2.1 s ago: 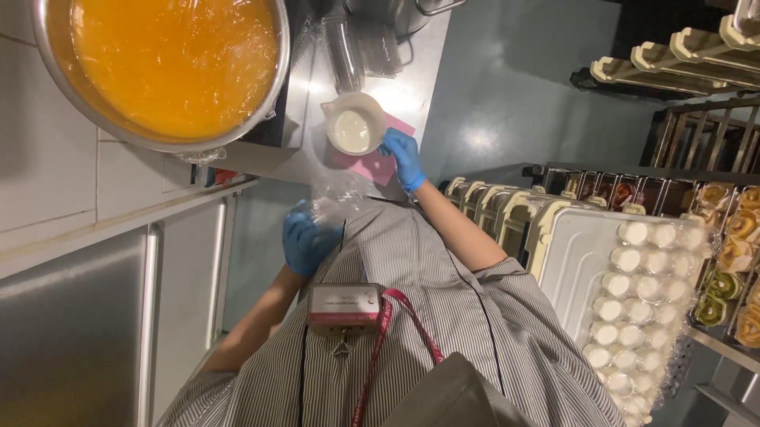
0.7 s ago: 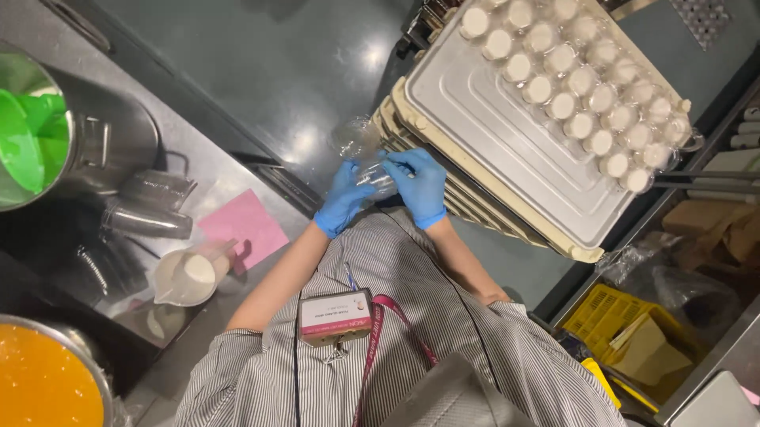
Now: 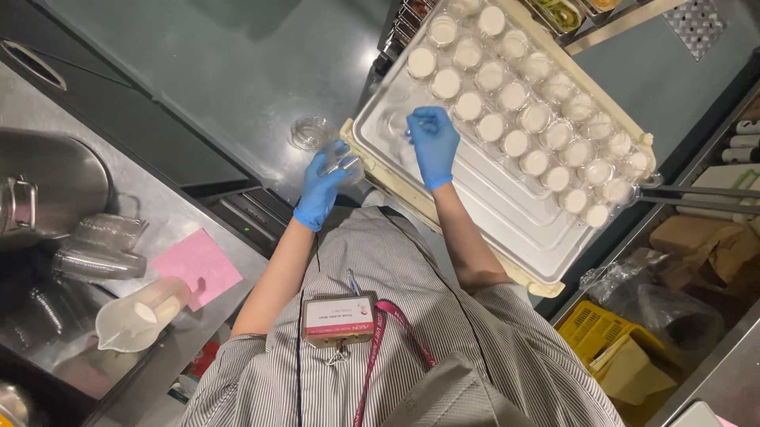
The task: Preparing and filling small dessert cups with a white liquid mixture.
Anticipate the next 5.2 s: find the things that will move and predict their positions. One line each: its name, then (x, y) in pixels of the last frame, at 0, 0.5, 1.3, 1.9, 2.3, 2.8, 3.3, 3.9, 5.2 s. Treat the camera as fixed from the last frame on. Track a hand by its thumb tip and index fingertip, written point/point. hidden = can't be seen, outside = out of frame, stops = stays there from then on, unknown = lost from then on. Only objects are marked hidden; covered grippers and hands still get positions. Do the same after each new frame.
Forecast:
stack of clear plastic cups: (323, 145) (313, 105) (361, 82) (370, 87) (371, 88) (362, 91) (420, 140) (427, 154) (436, 171)
clear plastic cup: (401, 128) (404, 93) stops
left hand: (341, 170)/(340, 143) (321, 119)/(331, 108) (372, 88)/(376, 87) (382, 91)/(384, 91) (382, 93)/(386, 91) (371, 92)/(376, 93) (424, 134)/(434, 126) (429, 140)/(437, 137) (449, 157)/(457, 153)
right hand: (410, 117)/(416, 112) (409, 92)/(415, 95) (437, 109)/(441, 107) (438, 112)/(442, 110) (465, 133)/(471, 129) (464, 134)/(481, 133) (433, 146)/(438, 137) (498, 155)/(503, 155) (450, 167)/(454, 160)

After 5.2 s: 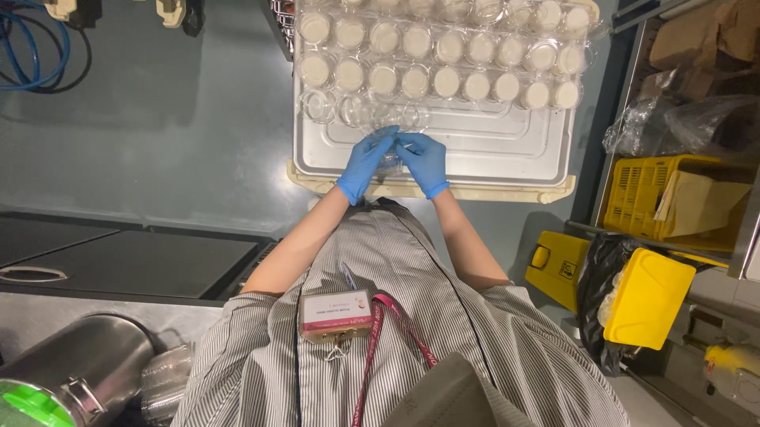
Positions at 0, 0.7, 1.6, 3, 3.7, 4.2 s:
stack of clear plastic cups: (166, 396) (166, 396) (166, 396) (148, 413) (184, 360) (158, 315)
left hand: (389, 138)/(396, 129) (376, 138)/(389, 135) (407, 157)/(411, 141) (157, 381)/(172, 414) (206, 349)/(198, 337) (212, 277)/(193, 299)
right hand: (396, 146)/(397, 137) (454, 117)/(461, 108) (474, 118)/(476, 113) (234, 182)/(222, 182) (205, 228)/(191, 231) (224, 288)/(194, 265)

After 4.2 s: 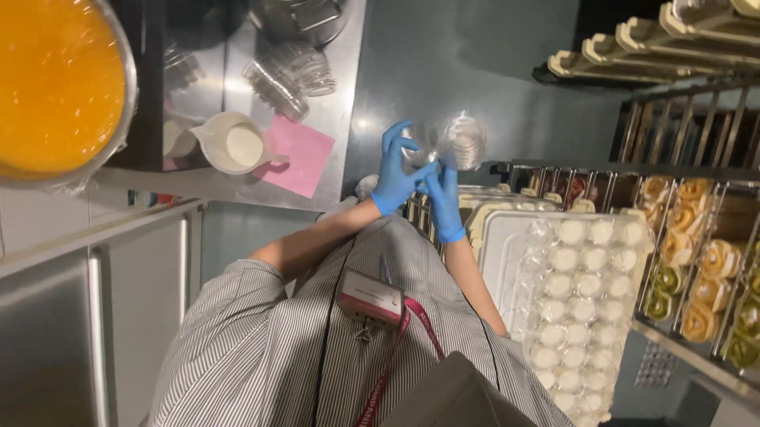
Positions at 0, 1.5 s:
stack of clear plastic cups: (445, 142) (523, 373)
left hand: (434, 163)/(416, 145) (499, 360)/(499, 361)
right hand: (423, 174)/(441, 143) (512, 389)/(519, 392)

